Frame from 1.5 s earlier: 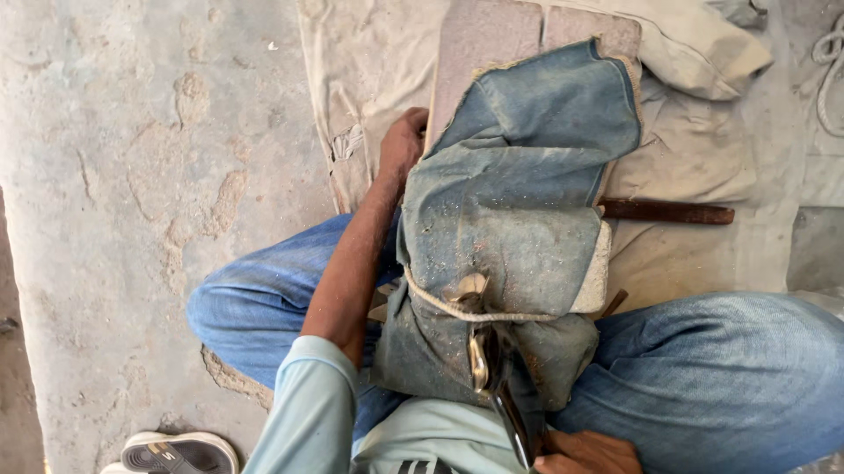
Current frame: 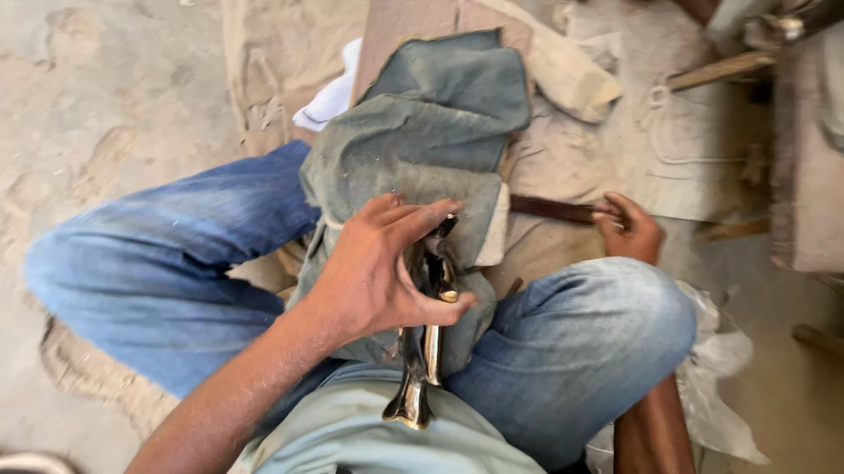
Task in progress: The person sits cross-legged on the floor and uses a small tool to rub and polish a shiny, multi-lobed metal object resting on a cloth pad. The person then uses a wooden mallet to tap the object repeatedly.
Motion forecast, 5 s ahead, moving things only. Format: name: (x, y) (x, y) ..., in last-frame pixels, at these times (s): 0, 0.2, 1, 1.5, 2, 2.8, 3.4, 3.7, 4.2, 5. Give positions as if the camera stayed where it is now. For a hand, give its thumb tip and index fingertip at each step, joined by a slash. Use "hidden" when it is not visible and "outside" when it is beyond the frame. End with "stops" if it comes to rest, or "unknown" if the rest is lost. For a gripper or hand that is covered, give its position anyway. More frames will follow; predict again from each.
shiny brass figurine: (427, 319) (437, 312) (473, 310) (490, 283) (444, 312) (422, 356) stops
dark wooden mallet stick: (561, 211) (557, 209) (723, 283) (466, 313) (349, 381) (681, 295) (608, 255) (686, 287) (610, 262) (617, 263)
small metal chisel: hidden hidden (425, 160) (433, 180) (442, 182) (470, 209) (464, 219) (472, 217) (467, 203) (464, 203)
left hand: (463, 304)/(457, 198) (429, 281)/(434, 191) (440, 199)/(444, 157) (426, 217)/(433, 176) (437, 214)/(443, 173) (472, 223)/(486, 186) (465, 224)/(478, 196) (470, 226)/(487, 194) (466, 219)/(480, 187) (468, 223)/(477, 190)
right hand: (597, 210)/(608, 187) (557, 222)/(578, 190) (650, 369)/(686, 325) (482, 366)/(508, 310) (450, 391)/(438, 356) (714, 325)/(741, 298) (707, 288)/(708, 255) (680, 278)/(717, 267) (693, 287)/(692, 254) (682, 276)/(688, 249)

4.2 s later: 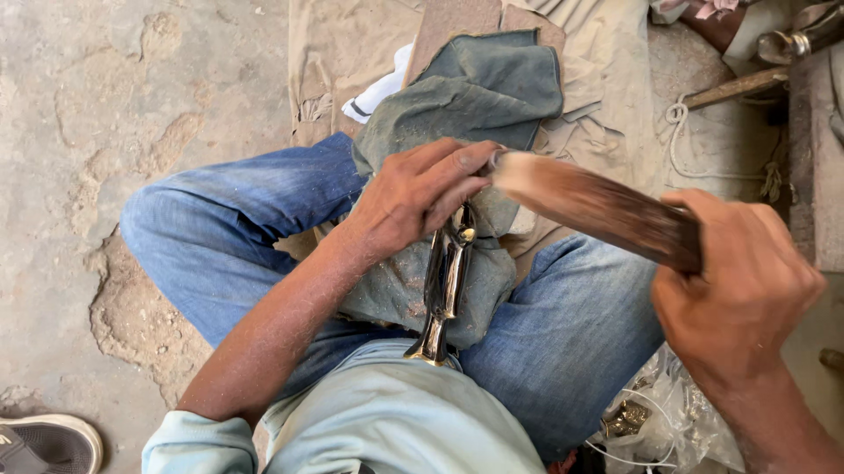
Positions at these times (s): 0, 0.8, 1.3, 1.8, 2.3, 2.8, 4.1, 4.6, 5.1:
shiny brass figurine: (447, 270) (447, 270) (447, 270) (447, 270) (485, 262) (436, 248) (467, 219) (451, 241) (467, 257)
dark wooden mallet stick: (613, 215) (620, 211) (648, 202) (812, 240) (563, 332) (519, 265) hidden (479, 317) (536, 331)
small metal chisel: (485, 170) (483, 169) (486, 171) (473, 157) hidden hidden (451, 233) (408, 205) (495, 135)
left hand: (484, 187)/(498, 153) (486, 190)/(496, 155) (485, 191)/(493, 153) (478, 189)/(471, 142) (479, 338)/(500, 310) (438, 235)/(435, 205) (452, 245)/(457, 193) (403, 238)/(410, 197) (501, 153)/(504, 117)
right hand: (689, 249)/(686, 214) (679, 237)/(682, 206) (692, 237)/(701, 192) (736, 234)/(769, 205) (579, 357)/(599, 308) (507, 273)/(512, 239) (449, 232)/(471, 190) (450, 344)/(481, 281) (529, 366)/(550, 298)

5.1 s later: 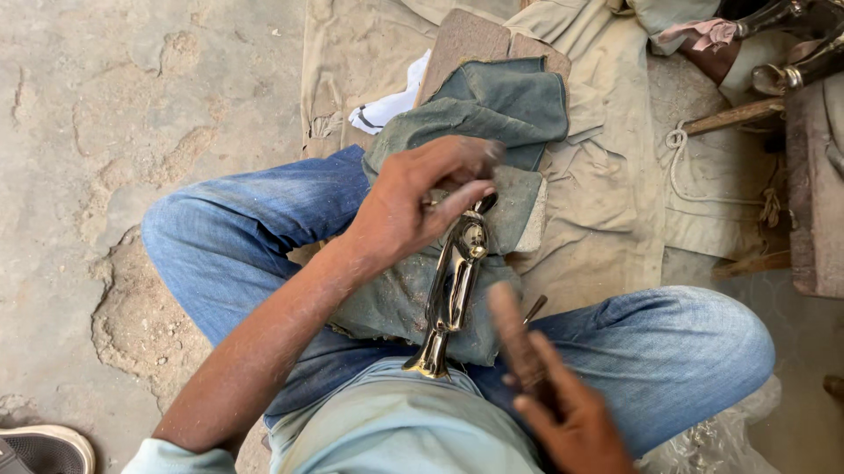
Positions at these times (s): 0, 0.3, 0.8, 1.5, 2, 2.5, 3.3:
dark wooden mallet stick: (525, 362) (623, 330) (697, 274) (597, 301) (627, 309) (632, 281) (719, 275)
small metal chisel: (483, 169) (498, 180) (506, 187) (504, 209) (500, 229) (513, 206) (502, 193)
left hand: (489, 186)/(492, 152) (500, 200)/(511, 167) (503, 206)/(520, 175) (494, 214)/(526, 189) (488, 220)/(514, 195) (497, 218)/(517, 189) (499, 213)/(511, 180)
right hand: (518, 399)/(539, 329) (568, 399)/(589, 322) (632, 345)/(696, 309) (629, 376)/(656, 314) (619, 352)/(665, 297) (629, 344)/(669, 292) (632, 335)/(682, 302)

